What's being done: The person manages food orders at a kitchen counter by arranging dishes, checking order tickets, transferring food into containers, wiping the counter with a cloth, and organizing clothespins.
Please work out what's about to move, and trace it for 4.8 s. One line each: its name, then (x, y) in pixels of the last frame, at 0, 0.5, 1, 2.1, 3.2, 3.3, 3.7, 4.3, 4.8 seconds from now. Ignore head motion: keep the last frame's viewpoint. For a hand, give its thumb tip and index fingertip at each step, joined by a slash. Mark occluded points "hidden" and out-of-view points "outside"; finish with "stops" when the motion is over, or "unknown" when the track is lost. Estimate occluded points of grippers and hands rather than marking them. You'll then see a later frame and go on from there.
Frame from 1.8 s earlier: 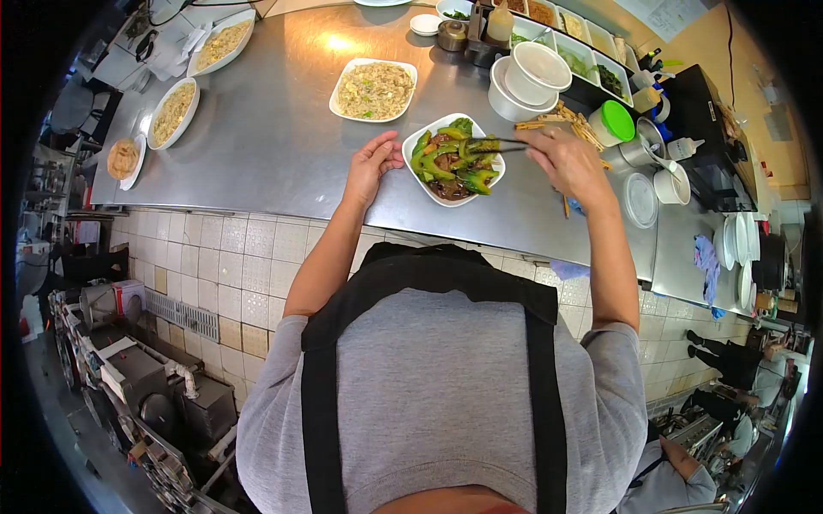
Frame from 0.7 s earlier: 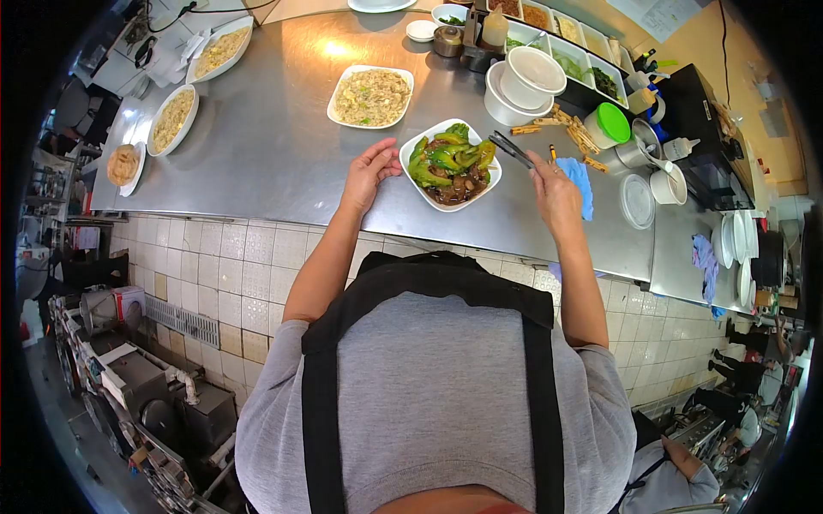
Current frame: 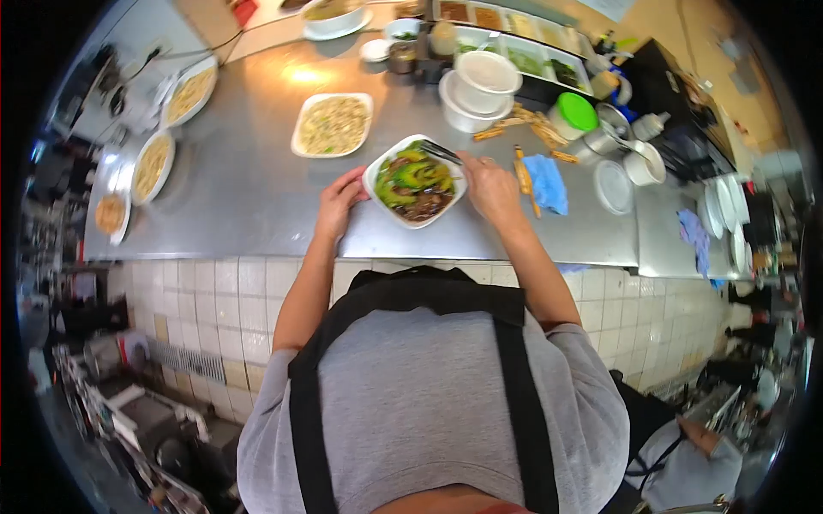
white square bowl of beef and greens: (414, 181) (416, 180) (418, 185) (418, 196) (421, 195) stops
dark metal tongs: (441, 152) (616, 125) (609, 127) stops
blue cloth: (545, 182) (545, 182) (562, 152) (412, 151) (468, 188) (474, 192) (476, 191) (486, 214) (489, 221)
left hand: (357, 181)/(363, 171) (365, 181)/(367, 171) (374, 169)/(378, 162) (385, 163)/(392, 161) (377, 194)/(386, 179) (377, 195)/(386, 180) (383, 189)/(390, 174) (385, 196)/(394, 184) (386, 198)/(393, 186)
right hand: (477, 166)/(472, 150) (623, 120)/(628, 122) (567, 156)/(575, 156) (422, 153)/(420, 148) (455, 166)/(452, 159) (457, 168)/(455, 161) (461, 167)/(459, 160) (483, 192)/(475, 185) (491, 206)/(477, 201)

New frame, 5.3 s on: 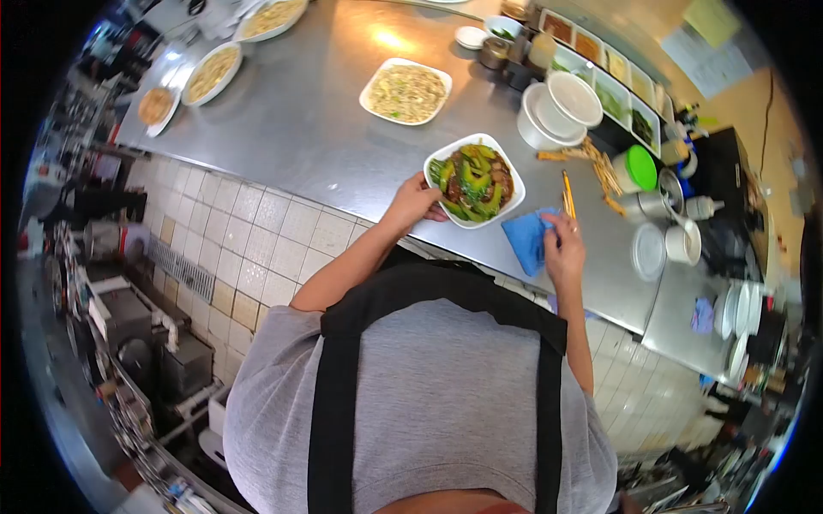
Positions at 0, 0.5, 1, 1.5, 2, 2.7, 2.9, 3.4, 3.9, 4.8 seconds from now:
white square bowl of beef and greens: (473, 181) (489, 210) (331, 141) (309, 96) (339, 78) (316, 102) (314, 147) (428, 181) (430, 181) (320, 91)
blue cloth: (529, 238) (523, 172) (478, 185) (478, 185) (478, 185) (480, 166) (472, 167) (468, 172) (458, 151) (453, 174)
left hand: (440, 191)/(442, 180) (449, 224)/(456, 213) (305, 167)/(309, 161) (289, 119)/(294, 113) (302, 100)/(308, 93) (283, 118)/(291, 113) (277, 156)/(289, 149) (379, 173)/(397, 163) (385, 173)/(402, 165) (291, 112)/(299, 108)
right hand: (546, 236)/(541, 220) (521, 191)/(507, 180) (480, 139)/(479, 114) (430, 127)/(436, 96) (424, 114)/(439, 101) (451, 173)/(456, 167) (457, 171)/(461, 167) (464, 144)/(469, 142) (464, 154)/(470, 149) (525, 45)/(554, 46)

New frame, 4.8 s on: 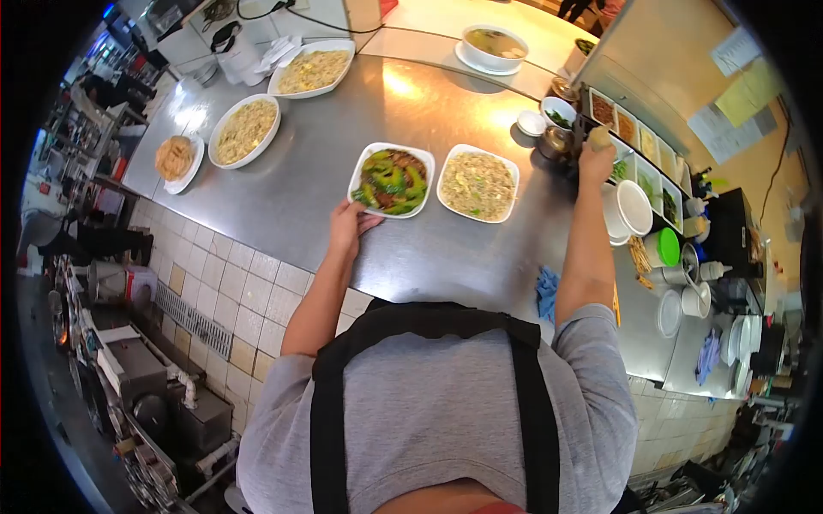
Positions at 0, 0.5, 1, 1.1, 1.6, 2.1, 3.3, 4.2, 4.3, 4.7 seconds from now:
white square bowl of beef and greens: (391, 180) (411, 162) stops
squeeze bottle of brown sauce: (598, 140) (498, 142) (490, 169) (530, 145) (603, 147) stops
left hand: (364, 205)/(369, 198) (371, 187)/(375, 181) (281, 220)/(280, 210) (284, 221)/(284, 212) (277, 266)/(257, 259) (350, 284)/(341, 268) (407, 344)/(419, 325) (405, 344)/(416, 325) (405, 344)/(416, 326) (402, 338)/(413, 326)
right hand: (587, 141)/(611, 143) (482, 148)/(478, 131) (477, 170)/(487, 140) (519, 143)/(539, 120) (594, 142)/(618, 141) (546, 270)/(552, 269) (471, 373)/(466, 366) (508, 375)/(489, 354) (507, 374)/(486, 354) (507, 367)/(486, 342)

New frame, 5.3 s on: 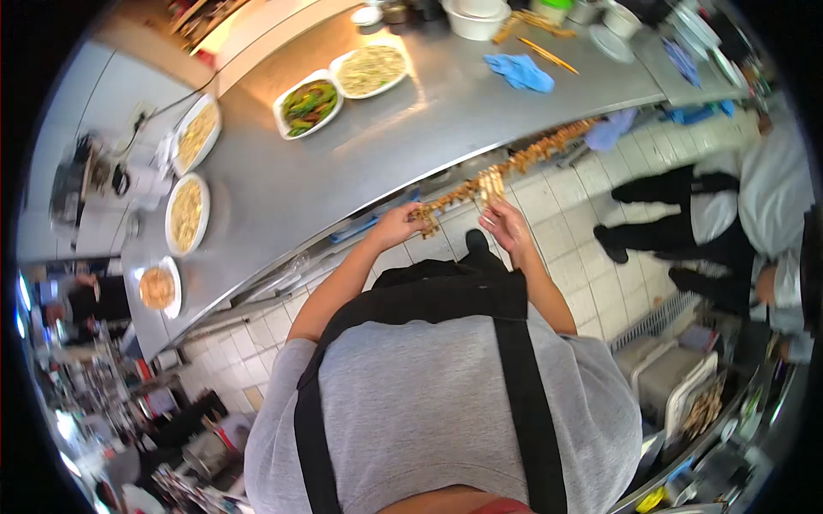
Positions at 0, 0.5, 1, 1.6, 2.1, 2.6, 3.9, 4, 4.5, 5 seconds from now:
white square bowl of beef and greens: (309, 104) (309, 104) (309, 104) (272, 72) (261, 45) stops
white square bowl of fried rice: (370, 68) (370, 68) (366, 68) (320, 36) (307, 19) stops
string of wooden clothespins: (502, 171) (449, 178) hidden hidden hidden hidden hidden hidden hidden hidden
wooden clothespin: (494, 188) (439, 135) (388, 71) hidden hidden hidden hidden hidden hidden hidden
left hand: (425, 225)/(424, 209) (417, 219)/(414, 200) (295, 144)/(292, 143) (262, 90)/(259, 86) (253, 117)/(247, 115) (247, 173)/(235, 168) unknown
right hand: (495, 201)/(491, 198) (457, 140)/(458, 134) (384, 68)/(387, 52) (338, 30)/(334, 33) unknown

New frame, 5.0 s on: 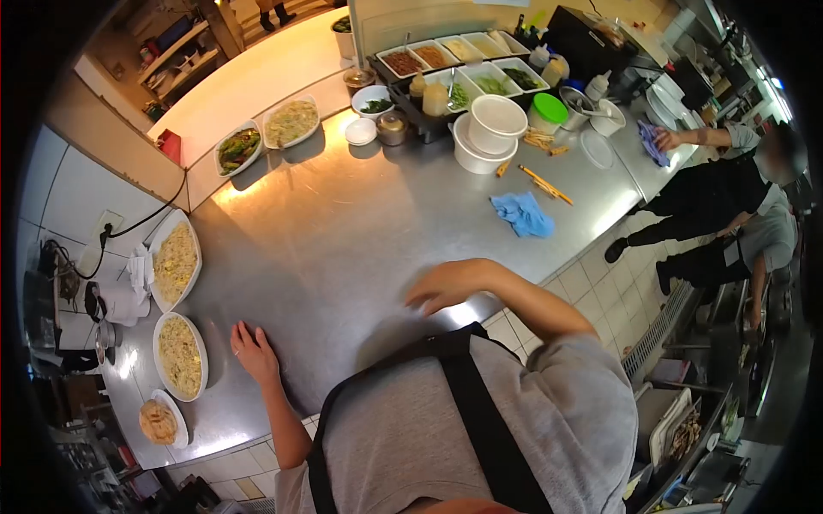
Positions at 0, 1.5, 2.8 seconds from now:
blue cloth: (522, 213) (546, 203) (583, 141)
stack of white lidded containers: (489, 134) (494, 130) (392, 167)
yellow pencil: (545, 184) (545, 184) (538, 33)
left hand: (257, 330)/(241, 323) (465, 150)/(461, 146) (464, 190)/(460, 185)
right hand: (426, 315)/(407, 303) (560, 211)/(559, 201) (535, 34)/(539, 38)

